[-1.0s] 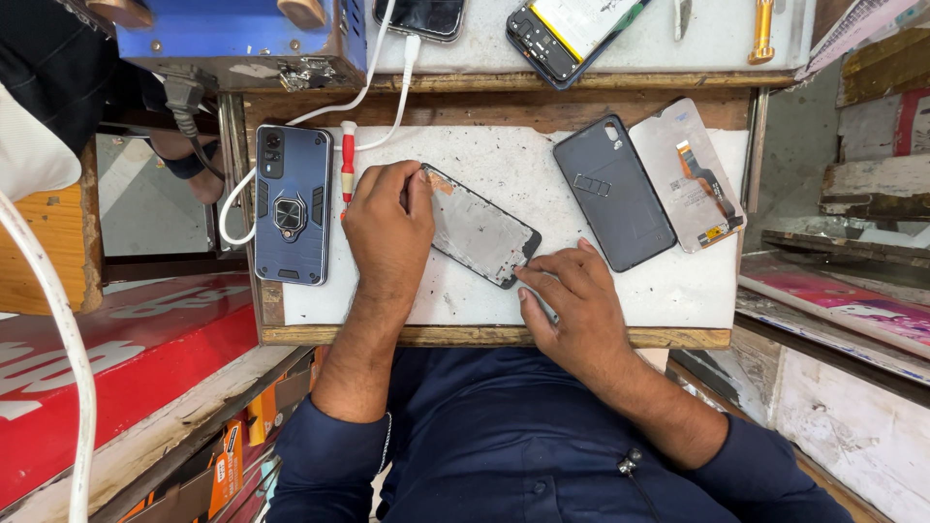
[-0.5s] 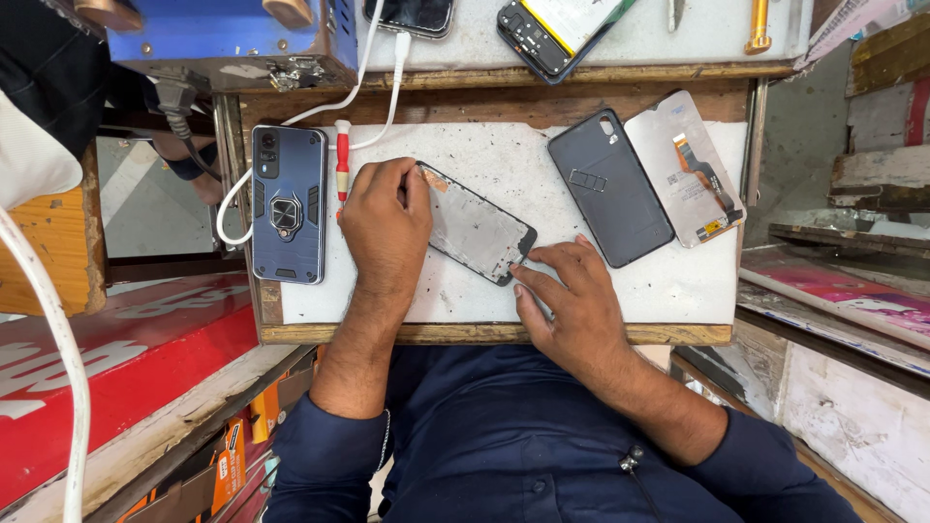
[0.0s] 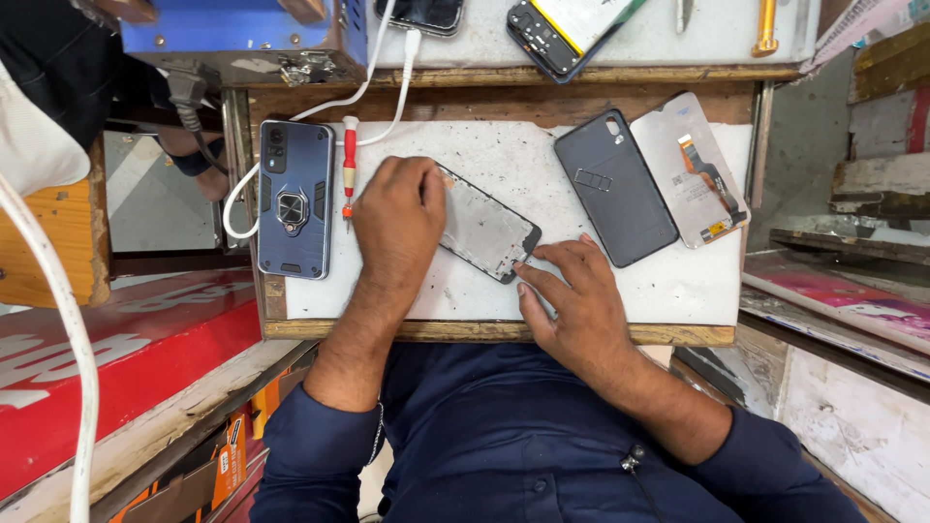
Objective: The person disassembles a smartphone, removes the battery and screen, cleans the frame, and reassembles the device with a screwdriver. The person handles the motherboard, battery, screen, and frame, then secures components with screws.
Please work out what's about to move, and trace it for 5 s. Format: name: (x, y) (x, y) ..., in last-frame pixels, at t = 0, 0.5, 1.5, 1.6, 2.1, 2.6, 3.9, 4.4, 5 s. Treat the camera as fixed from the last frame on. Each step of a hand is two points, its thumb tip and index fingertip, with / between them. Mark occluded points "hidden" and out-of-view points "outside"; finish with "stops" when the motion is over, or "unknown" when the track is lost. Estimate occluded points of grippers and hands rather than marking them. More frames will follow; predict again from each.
phone frame with grey metal plate: (474, 224) (474, 222) (472, 219) (471, 220) (470, 220) (467, 220) (455, 212) (469, 220) (465, 222)
left hand: (435, 174)/(430, 171) (433, 168)/(430, 169) (438, 165)/(436, 172) (438, 166)/(433, 171) (456, 187)/(452, 184) (416, 167)/(411, 162) (491, 215)/(485, 211) (459, 181)/(450, 188) (423, 184)/(423, 176)
right hand: (524, 289)/(518, 268) (524, 288)/(518, 270) (524, 285)/(518, 269) (523, 287)/(518, 270) (529, 285)/(522, 269) outside (493, 334)/(505, 274) stops

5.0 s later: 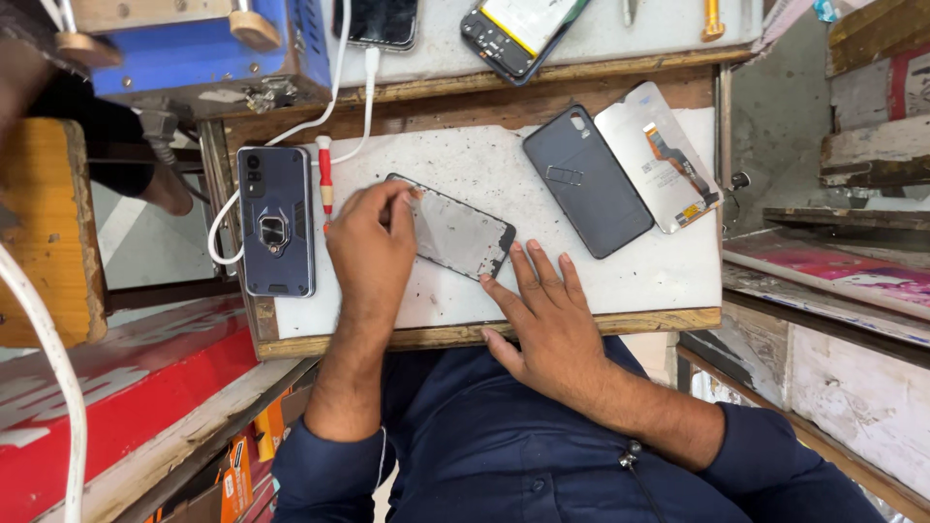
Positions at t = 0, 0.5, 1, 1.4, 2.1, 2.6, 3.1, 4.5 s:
left hand: (402, 195)/(402, 187) (389, 182)/(386, 179) (404, 187)/(401, 184) (518, 244)/(513, 238) (499, 214)/(495, 211) (424, 231)/(424, 216) (433, 228)/(429, 218) (414, 190)/(412, 189)
right hand: (488, 333)/(487, 276) (487, 335)/(488, 277) (487, 335)/(485, 277) (496, 342)/(501, 283) (487, 335)/(491, 282) (495, 320)/(491, 266) (498, 285)/(515, 208) (489, 293)/(513, 218)

